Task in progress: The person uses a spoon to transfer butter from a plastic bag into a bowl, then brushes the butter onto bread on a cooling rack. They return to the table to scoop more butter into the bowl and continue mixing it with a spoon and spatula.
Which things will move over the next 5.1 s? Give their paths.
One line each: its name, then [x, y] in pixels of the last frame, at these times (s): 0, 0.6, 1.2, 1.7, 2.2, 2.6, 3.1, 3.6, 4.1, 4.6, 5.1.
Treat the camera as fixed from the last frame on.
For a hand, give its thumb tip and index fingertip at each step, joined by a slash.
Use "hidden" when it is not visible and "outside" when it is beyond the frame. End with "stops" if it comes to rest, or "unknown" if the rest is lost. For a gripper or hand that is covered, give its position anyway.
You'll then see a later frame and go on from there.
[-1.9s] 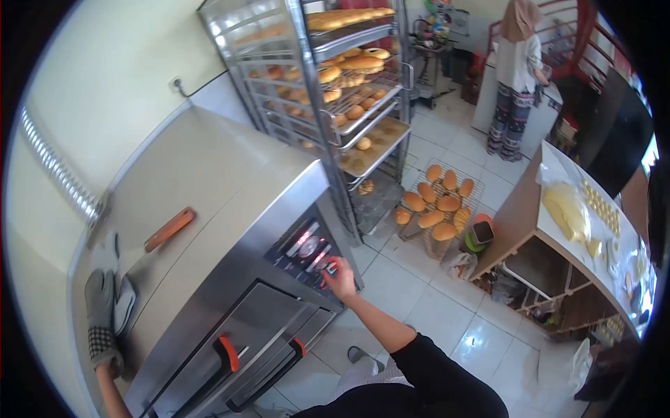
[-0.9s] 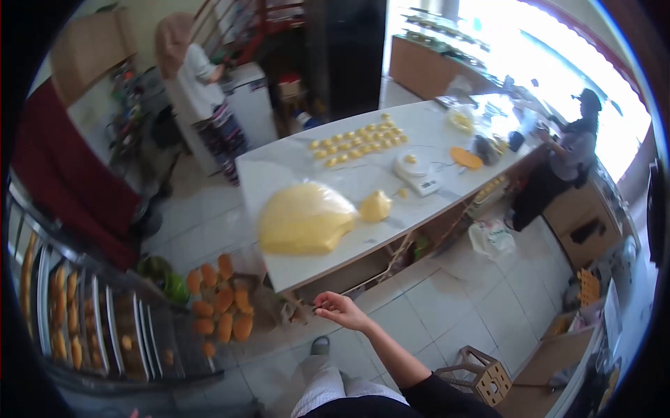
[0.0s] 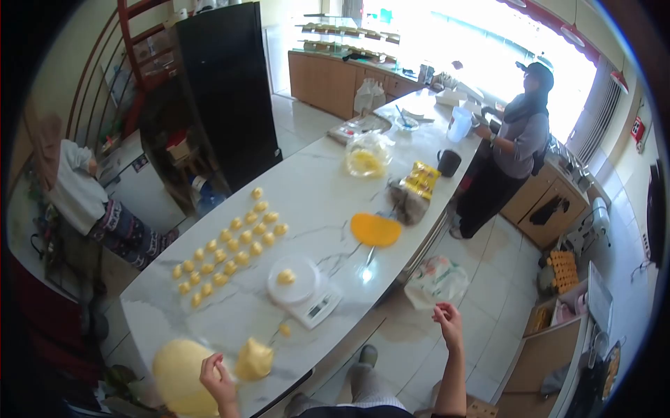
clear glass bowl: [406, 124] [406, 124] [405, 125] [392, 127] [356, 217] [326, 220] [323, 215] [336, 222] [351, 230] [339, 229] [334, 224]
blue silicone pastry brush: [401, 115] [401, 115] [401, 116] [377, 123] [371, 241] [362, 271] [363, 264] [354, 209] [361, 209] [346, 216] [339, 216]
metal spoon: hidden [430, 110] [420, 127] [397, 117] [340, 190] [306, 213] [303, 204] [316, 207] [325, 218] [341, 182] [374, 145]
left hand: [219, 361]/[222, 355] [293, 255]/[294, 253] [346, 235]/[340, 235] [344, 194]/[333, 191] [334, 213]/[343, 208] [310, 229]/[314, 222] [309, 223]/[306, 221] [314, 227]/[315, 223] [326, 229]/[331, 226] [315, 236]/[324, 226] [311, 235]/[318, 227]
right hand: [437, 306]/[437, 303] [429, 138]/[427, 142] [408, 129]/[415, 132] [404, 130]/[397, 124] [368, 201]/[356, 203] [364, 253]/[364, 248] [364, 268]/[363, 252] [362, 205]/[361, 198] [321, 218]/[320, 208] [340, 181]/[341, 171] [378, 144]/[378, 143]

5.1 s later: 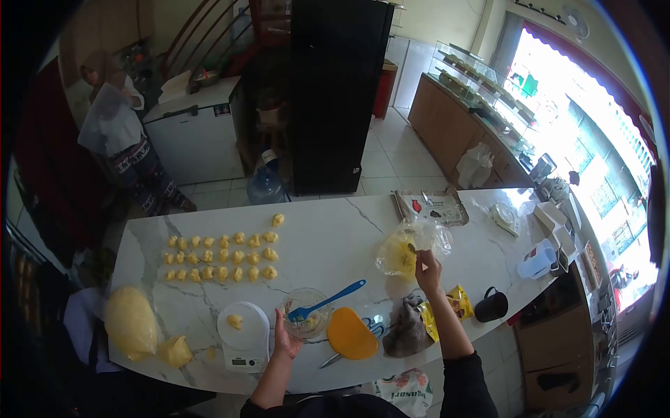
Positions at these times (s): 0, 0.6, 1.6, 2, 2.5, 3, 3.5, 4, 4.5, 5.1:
clear glass bowl: [306, 312] [304, 310] [308, 315] [315, 316] [321, 324] stops
blue silicone pastry brush: [327, 301] [325, 299] [325, 299] [335, 306] [347, 307] stops
metal spoon: [417, 252] [422, 243] [419, 254] [409, 258] [411, 270] [411, 269] [419, 262] [420, 263] [422, 264] [412, 268]
clear plastic bag of butter: [411, 250] [411, 250] [411, 250] [411, 250] [411, 250] [390, 260] [406, 253] [411, 247] [414, 248] [405, 250]
left hand: [275, 307]/[295, 300] [273, 306]/[292, 298] [281, 313]/[284, 309] [292, 310]/[294, 308] [350, 260]/[357, 247] [367, 249]/[372, 246] [393, 246]/[395, 243] [397, 247]/[401, 243] [396, 256]/[396, 254] [395, 263]/[393, 263]
right hand: [423, 252]/[423, 251] [426, 242]/[430, 243] [434, 252]/[438, 252] [421, 259]/[422, 260] [417, 272]/[417, 269] [415, 267]/[415, 265] [431, 266]/[432, 266] [431, 270]/[433, 272] [433, 271]/[434, 273] [419, 274]/[422, 273]

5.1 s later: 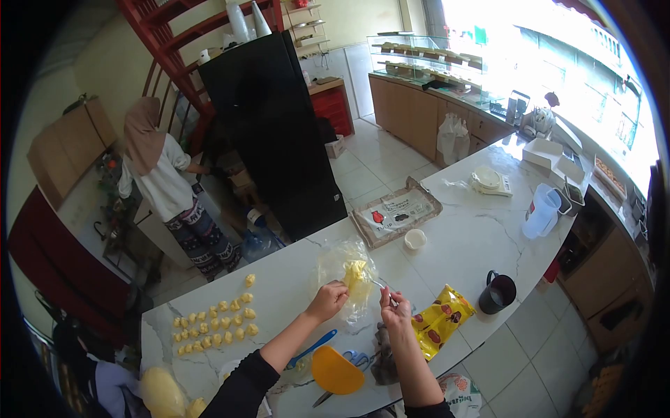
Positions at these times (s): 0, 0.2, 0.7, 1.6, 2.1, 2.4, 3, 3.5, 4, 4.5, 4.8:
metal spoon: [382, 287] [379, 285] [365, 284] [381, 286] [379, 291] [367, 290] [361, 289] [367, 286] [363, 297] [355, 298] [359, 290]
clear plastic bag of butter: [350, 277] [350, 278] [349, 271] [347, 290] [344, 288] [344, 288] [342, 288] [337, 291] [332, 289] [326, 289] [327, 289]
left hand: [346, 293]/[345, 293] [332, 281]/[334, 283] [326, 265]/[329, 265] [328, 277]/[332, 281] [325, 270]/[327, 272] [326, 270]/[328, 273] [322, 268]/[327, 274] [312, 272]/[320, 274] [312, 277]/[318, 279] [316, 274]/[328, 275] [313, 275]/[322, 277]
right hand: [391, 290]/[396, 288] [392, 290]/[397, 288] [381, 289]/[384, 291] [400, 284]/[401, 286] [393, 287]/[393, 290] [380, 289]/[382, 291] [376, 294]/[381, 292] [382, 288]/[386, 287] [369, 290]/[366, 290] [368, 294]/[371, 292] [376, 290]/[379, 289]

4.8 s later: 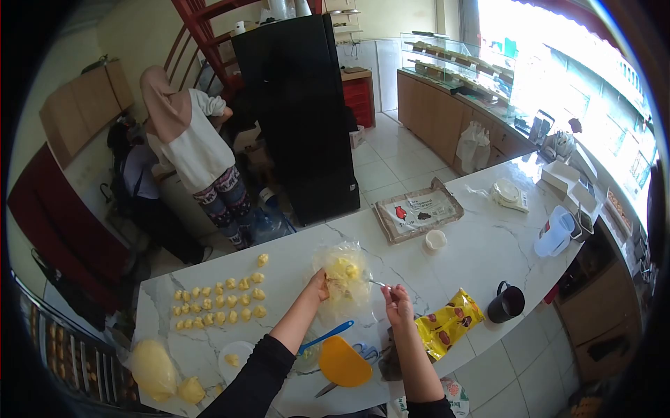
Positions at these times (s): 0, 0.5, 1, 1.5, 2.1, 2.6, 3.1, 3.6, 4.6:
clear glass bowl: [307, 357] [307, 357] [307, 357] [304, 342] [229, 412] outside outside outside [118, 410]
blue silicone pastry brush: [327, 335] [327, 335] [327, 335] [323, 334] outside outside outside [109, 417] [106, 401]
metal spoon: [378, 283] [420, 281] [324, 354] [316, 347] outside outside outside outside outside
clear plastic bag of butter: [343, 278] [330, 275] [321, 278] stops
left hand: [331, 263]/[340, 265] [300, 260]/[306, 263] [260, 360]/[251, 349] [295, 361]/[283, 349] outside/[207, 417] unknown
right hand: [394, 285]/[397, 285] [434, 287]/[436, 286] [346, 345]/[349, 343] [322, 335]/[317, 328] outside unknown

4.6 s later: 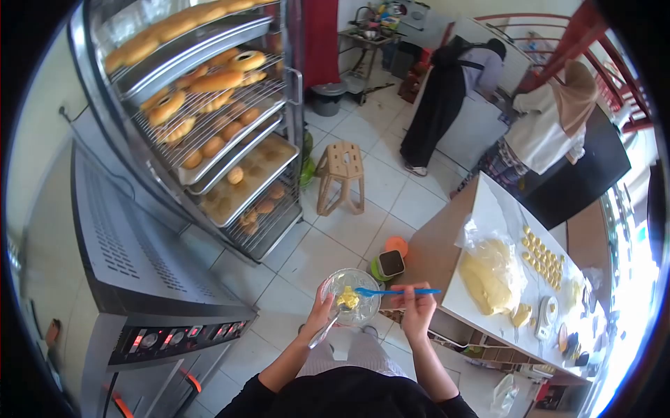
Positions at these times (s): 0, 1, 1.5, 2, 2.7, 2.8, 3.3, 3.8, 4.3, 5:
clear glass bowl: [351, 297] [530, 283] [533, 286] hidden hidden hidden hidden hidden hidden hidden
blue silicone pastry brush: [396, 292] [522, 397] [530, 384] [459, 339] [333, 246] [329, 241] [283, 241] [290, 257] [291, 253] [276, 247]
metal spoon: [328, 326] [526, 285] [526, 291] hidden hidden hidden hidden hidden hidden hidden
wire cooling rack with three buns: [263, 213] [263, 213] [263, 213] [263, 213] [273, 226] [272, 226] [290, 243] [292, 247] stops
left hand: [330, 292]/[332, 279] [536, 273]/[533, 269] [540, 277]/[533, 271] [355, 251]/[349, 241] [243, 245]/[245, 243] [245, 247]/[247, 245] [279, 285]/[281, 283] [282, 288]/[284, 285] stops
right hand: [411, 285]/[407, 288] [523, 408]/[524, 404] [531, 395]/[532, 390] [541, 316]/[539, 307] [353, 242]/[348, 243] [351, 237]/[345, 238] [289, 237]/[290, 240] [296, 259]/[294, 258] [298, 253]/[296, 253] [283, 251]/[284, 249]

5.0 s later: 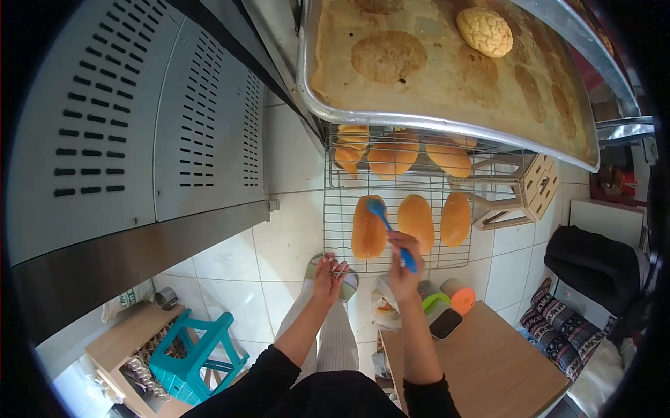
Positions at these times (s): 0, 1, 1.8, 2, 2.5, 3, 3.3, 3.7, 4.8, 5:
blue silicone pastry brush: [392, 234] [426, 243] [444, 277] [442, 231] [455, 254] [443, 262] [444, 283] [458, 272] hidden outside
wire cooling rack with three buns: [398, 225] [402, 224] [403, 224] [404, 224] [404, 223] [405, 223] [403, 223] [401, 221] [387, 184] [389, 184]
left hand: [325, 257]/[332, 254] [325, 257]/[332, 254] [325, 256]/[331, 253] [324, 256]/[331, 253] [325, 256]/[332, 252] [322, 255]/[329, 252] [322, 254]/[328, 251] [321, 254]/[328, 251] [321, 239]/[327, 235] [322, 242]/[331, 237]
right hand: [391, 245]/[396, 243] [423, 261]/[428, 256] [440, 288]/[443, 285] [448, 240]/[449, 240] [455, 261]/[456, 261] [444, 275]/[448, 276] [438, 298]/[444, 297] [458, 279]/[455, 280] unknown

